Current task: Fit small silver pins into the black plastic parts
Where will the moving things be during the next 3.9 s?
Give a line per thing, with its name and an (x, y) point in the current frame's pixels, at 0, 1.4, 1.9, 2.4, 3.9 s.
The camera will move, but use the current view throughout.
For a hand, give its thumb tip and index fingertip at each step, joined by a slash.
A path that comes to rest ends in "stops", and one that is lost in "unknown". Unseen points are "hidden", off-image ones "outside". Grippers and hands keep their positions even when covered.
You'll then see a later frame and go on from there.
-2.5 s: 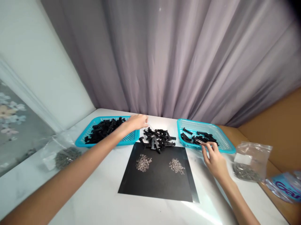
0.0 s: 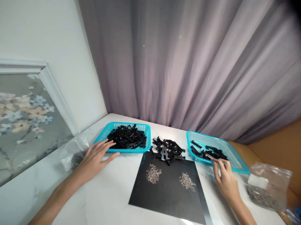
left hand: (117, 152)/(117, 142) (159, 155)/(157, 157) unknown
right hand: (213, 164)/(212, 161) (184, 175)/(181, 174) unknown

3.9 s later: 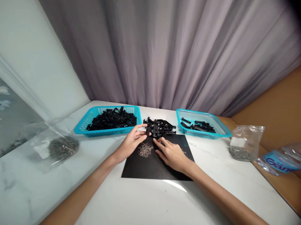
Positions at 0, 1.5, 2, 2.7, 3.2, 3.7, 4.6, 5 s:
long black plastic part: (148, 131) (161, 151) (161, 153) (163, 156) (160, 150) (160, 150) (162, 151) (163, 154)
thin metal hand tool: hidden hidden hidden hidden hidden (171, 154) (175, 166) (177, 171)
left hand: (146, 135)/(148, 126) (165, 164)/(164, 142) (161, 162)/(164, 143) (161, 162)/(167, 146) (164, 160)/(162, 141) (164, 160)/(161, 140) (162, 159)/(165, 141) (162, 160)/(168, 143)
right hand: (157, 151)/(152, 142) (165, 156)/(165, 159) (166, 161)/(163, 164) (163, 163)/(165, 166) (180, 145)/(174, 150) (172, 155)/(166, 159) (170, 163)/(165, 161) (173, 164)/(164, 167)

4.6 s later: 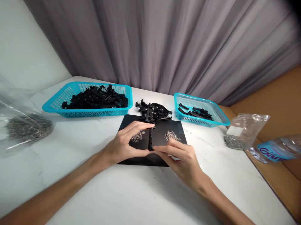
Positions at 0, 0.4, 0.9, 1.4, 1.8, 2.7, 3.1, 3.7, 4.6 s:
long black plastic part: (150, 139) (152, 141) (151, 141) (154, 144) (155, 145) (155, 148) (154, 149) (153, 143) (149, 140)
thin metal hand tool: (165, 155) (166, 160) hidden hidden hidden (165, 156) (166, 153) (168, 144) (167, 147)
left hand: (151, 147)/(155, 127) (151, 148)/(158, 130) (151, 149)/(157, 129) (152, 151)/(160, 133) (155, 153)/(161, 133) (154, 156)/(162, 137) (153, 155)/(162, 137) (155, 154)/(157, 131) (152, 151)/(151, 127)
right hand: (160, 151)/(153, 150) (163, 153)/(152, 155) (157, 154)/(151, 153) (156, 157)/(154, 156) (159, 158)/(157, 160) (159, 161)/(155, 164) (155, 161)/(156, 160) (160, 146)/(165, 151) (163, 151)/(159, 150)

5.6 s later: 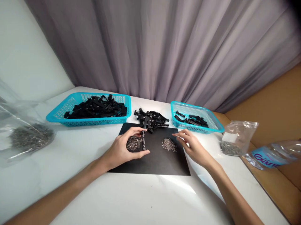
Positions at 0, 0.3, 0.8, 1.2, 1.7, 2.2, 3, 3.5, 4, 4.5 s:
long black plastic part: (143, 141) (143, 139) (145, 141) (147, 146) (152, 152) (154, 155) stops
thin metal hand tool: hidden hidden hidden hidden (172, 148) (170, 148) (168, 146) (170, 146) (164, 148) (164, 151)
left hand: (147, 152)/(145, 131) (148, 149)/(144, 130) (149, 152)/(147, 132) (151, 158)/(150, 136) (155, 165)/(155, 141) (156, 169)/(157, 144) (158, 171)/(156, 144) (158, 171)/(156, 144) stops
right hand: (178, 137)/(172, 136) (181, 149)/(176, 152) (178, 143)/(177, 147) (171, 149)/(168, 150) (165, 149)/(164, 150) (162, 151)/(160, 150) (166, 147)/(164, 146) (167, 145)/(163, 146) (157, 147)/(155, 147) (159, 148)/(155, 148)

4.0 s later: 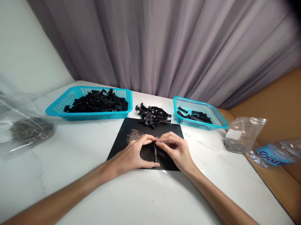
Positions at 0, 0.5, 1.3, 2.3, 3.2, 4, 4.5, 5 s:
thin metal hand tool: (166, 143) (165, 147) (164, 150) (166, 150) (168, 142) (174, 138) (165, 143) (168, 143)
left hand: (159, 166)/(156, 142) (160, 165)/(157, 142) (158, 164)/(159, 143) (158, 163)/(160, 144) (159, 167)/(158, 145) (159, 169)/(160, 144) (159, 170)/(159, 145) (156, 157)/(159, 146)
right hand: (158, 142)/(156, 142) (160, 143)/(157, 144) (162, 144)/(158, 147) (161, 146)/(157, 147) (157, 144)/(160, 144) (175, 134)/(167, 139) (166, 140)/(162, 143) (171, 135)/(165, 143)

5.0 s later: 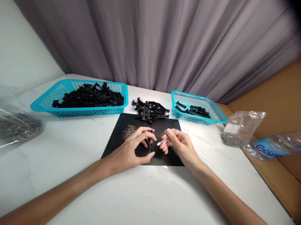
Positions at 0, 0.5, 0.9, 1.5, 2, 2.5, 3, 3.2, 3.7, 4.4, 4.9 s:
long black plastic part: (149, 143) (149, 137) (147, 135) (148, 137) (153, 145) (153, 148) stops
thin metal hand tool: (165, 139) (162, 142) (173, 139) (165, 144) hidden hidden hidden hidden hidden hidden hidden
left hand: (152, 153)/(156, 142) (152, 147)/(154, 147) (152, 146)/(153, 147) (152, 148)/(153, 150) (158, 160)/(155, 134) (159, 160)/(155, 138) (159, 161)/(156, 139) stops
right hand: (168, 130)/(162, 139) (165, 132)/(160, 141) (173, 130)/(168, 140) (157, 146)/(156, 148) (163, 136)/(162, 138) (157, 137)/(155, 139) (157, 137)/(155, 139) (157, 137)/(155, 139) (157, 139)/(155, 141) (157, 140)/(156, 143) (159, 139)/(158, 143)

